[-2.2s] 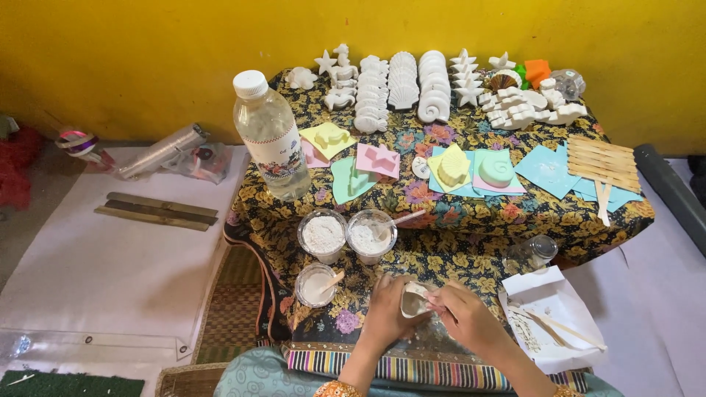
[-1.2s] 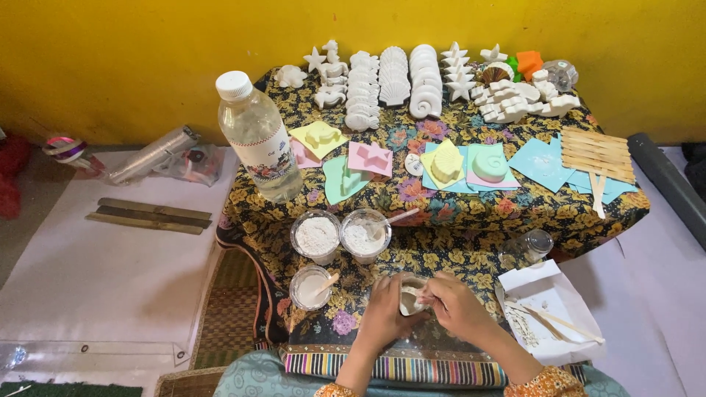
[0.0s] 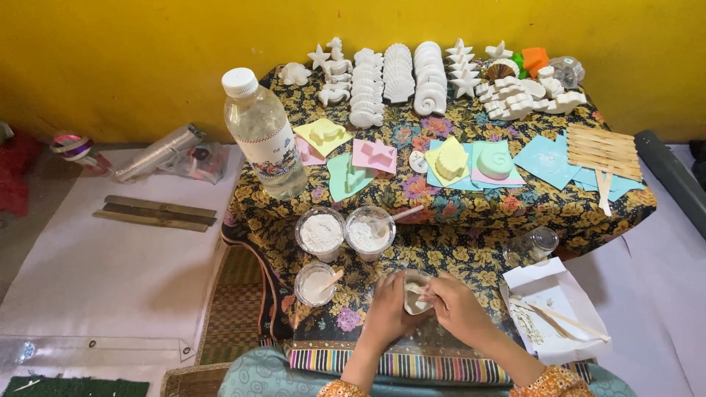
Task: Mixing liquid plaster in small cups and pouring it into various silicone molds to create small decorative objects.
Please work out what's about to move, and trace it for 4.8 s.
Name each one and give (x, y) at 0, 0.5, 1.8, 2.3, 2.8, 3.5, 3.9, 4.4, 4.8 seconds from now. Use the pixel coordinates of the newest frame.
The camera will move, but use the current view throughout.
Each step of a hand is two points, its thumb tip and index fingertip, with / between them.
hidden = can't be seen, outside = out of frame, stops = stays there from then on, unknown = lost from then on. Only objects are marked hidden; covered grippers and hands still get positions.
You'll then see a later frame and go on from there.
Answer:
small plaster-coated stirring spoon: (420, 290) (421, 286) (419, 289) (420, 289) (420, 290) (430, 279) (429, 290) (427, 291) (428, 297)
right hand: (431, 298)/(428, 299) (434, 291)/(429, 291) (429, 296)/(430, 298) (432, 296)/(433, 299) (429, 299)/(434, 300) (453, 276)/(450, 277) (444, 297)/(440, 299) (440, 297)/(434, 297) (440, 302)/(436, 299)

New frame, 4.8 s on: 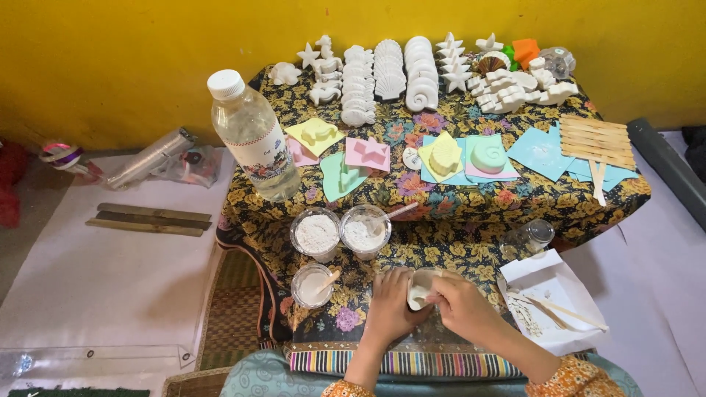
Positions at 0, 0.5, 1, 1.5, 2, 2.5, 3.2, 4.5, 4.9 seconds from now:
small plastic mixing cup: (421, 290) (423, 290) (422, 288) (419, 289) (420, 285) (426, 273) (437, 261) (441, 261) (443, 262)
small plaster-coated stirring spoon: (426, 294) (428, 297) (422, 294) (421, 291) (427, 284) (438, 268) (442, 268) (444, 253) (452, 260)
left hand: (430, 306)/(416, 277) (435, 309)/(419, 273) (415, 312)/(418, 267) (424, 298)/(419, 271) (425, 306)/(416, 271) (438, 286)/(425, 251) (445, 269)/(436, 237) (454, 276)/(438, 238) (449, 268)/(437, 237)
right hand: (438, 299)/(434, 296) (440, 302)/(437, 303) (430, 302)/(430, 305) (431, 296)/(427, 296) (437, 288)/(431, 288) (457, 284)/(444, 268) (455, 279)/(444, 273) (464, 262)/(455, 260) (456, 269)/(459, 269)

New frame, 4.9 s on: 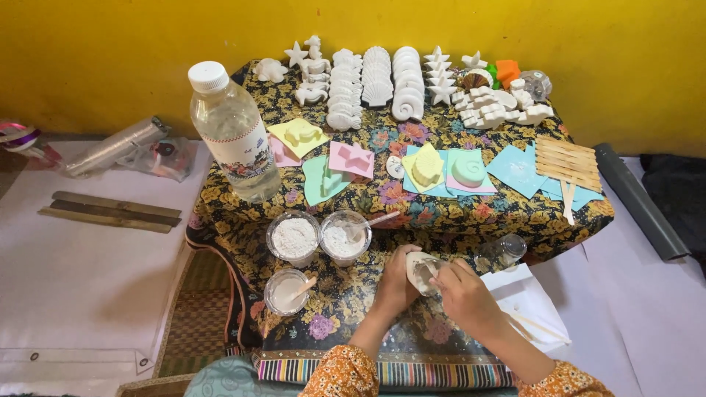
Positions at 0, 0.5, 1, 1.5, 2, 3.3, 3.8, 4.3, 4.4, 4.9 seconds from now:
small plastic mixing cup: (422, 273) (416, 270) (414, 272) (415, 270) (406, 261) (407, 256) (407, 259) (411, 269) (408, 268) (419, 269)
small plaster-coated stirring spoon: (431, 272) (426, 269) (422, 275) (427, 261) hidden (402, 248) (402, 248) (413, 253) (409, 261) (420, 274)
clear plastic powder spoon: (374, 222) (374, 222) (374, 222) (374, 222) (374, 222) (439, 253) (380, 230) (380, 224) stops
left hand: (428, 280)/(418, 249) (427, 278)/(410, 246) (430, 279)/(414, 247) (431, 283)/(416, 247) (426, 267)/(402, 242) (423, 271)/(407, 241) (425, 269)/(406, 242) (430, 280)/(413, 247) stops
right hand: (436, 281)/(439, 281) (434, 283)/(442, 292) (459, 275)/(458, 275) (446, 267)/(438, 258) (393, 237)/(398, 217) (474, 258)/(460, 261) (420, 225)/(397, 231) (400, 256)/(397, 241) (405, 259)/(407, 260) (425, 285)/(419, 265)

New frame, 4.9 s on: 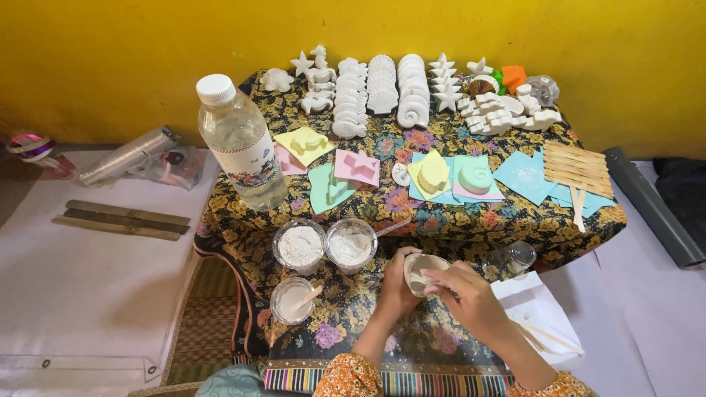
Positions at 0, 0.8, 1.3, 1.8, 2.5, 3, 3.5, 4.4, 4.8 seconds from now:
small plaster-coated stirring spoon: (425, 280) (428, 274) (427, 283) (432, 284) (427, 272) (430, 284) (431, 285) (436, 268) (437, 267)
right hand: (430, 292)/(423, 272) (441, 273)/(431, 269) (441, 291)/(432, 290) (449, 289)/(438, 294) (433, 286)/(429, 281) (439, 298)/(432, 292) (450, 298)/(439, 296) (445, 276)/(438, 272) (441, 280)/(438, 285)

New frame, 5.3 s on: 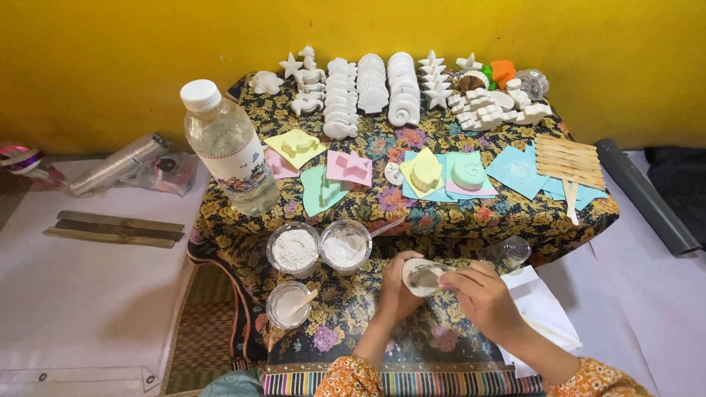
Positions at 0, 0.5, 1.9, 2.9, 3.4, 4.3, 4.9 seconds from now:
small plastic mixing cup: (424, 277) (422, 280) (421, 279) (416, 272) (408, 280) stops
green seahorse silicone mold: (322, 189) (322, 189) (322, 189) (322, 189) (322, 189) (322, 189) (305, 188)
left hand: (438, 288)/(420, 255) (438, 290)/(422, 259) (438, 291)/(419, 256) (431, 291)/(418, 262) (421, 311)/(390, 278) (384, 306)/(384, 282) (378, 307)/(381, 286)
right hand: (446, 287)/(442, 280) (435, 297)/(428, 301) (437, 281)/(431, 271) (435, 272)/(438, 243) (452, 306)/(462, 279) (428, 291)/(431, 277) (333, 188)/(312, 191)

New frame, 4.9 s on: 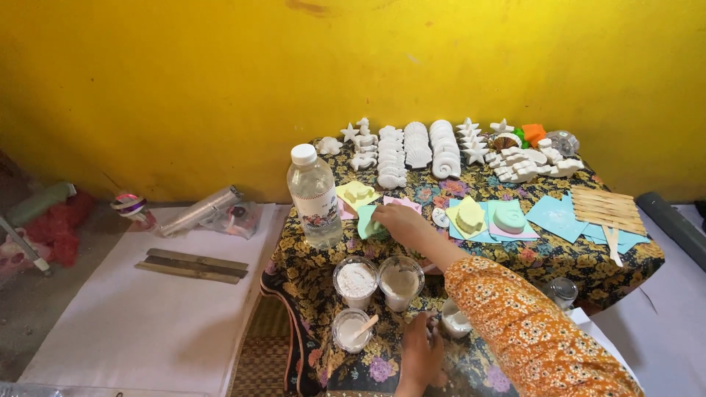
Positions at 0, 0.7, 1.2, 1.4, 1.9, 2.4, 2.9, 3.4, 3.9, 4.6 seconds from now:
small plastic mixing cup: (456, 320) (456, 320) (456, 320) (461, 313) (456, 309) (459, 305) (457, 296) (465, 342) (457, 348) (457, 341)
small plaster-coated stirring spoon: (478, 297) (478, 297) (478, 297) (478, 297) (478, 297) (478, 297) (478, 297) (478, 324) (469, 340) (470, 347)
green seahorse silicone mold: (372, 222) (504, 346) (482, 362) (481, 359) (493, 352) (510, 324) stops
left hand: (434, 335)/(436, 314) (449, 351)/(469, 357) (440, 365)/(443, 367) (440, 363)/(442, 370) (455, 360)/(432, 339) (470, 337)/(443, 320) (467, 327)/(452, 299) (485, 347)/(465, 314) (488, 353)/(459, 315) (464, 343)/(447, 308)
right hand: (394, 223)/(376, 225) (522, 353)/(520, 331) (471, 339)/(513, 292) (462, 321)/(485, 274) (454, 331)/(460, 306) (458, 325)/(467, 293) (475, 316)/(470, 285) (483, 333)/(478, 305) (487, 359)/(480, 353) (483, 362)/(488, 366)

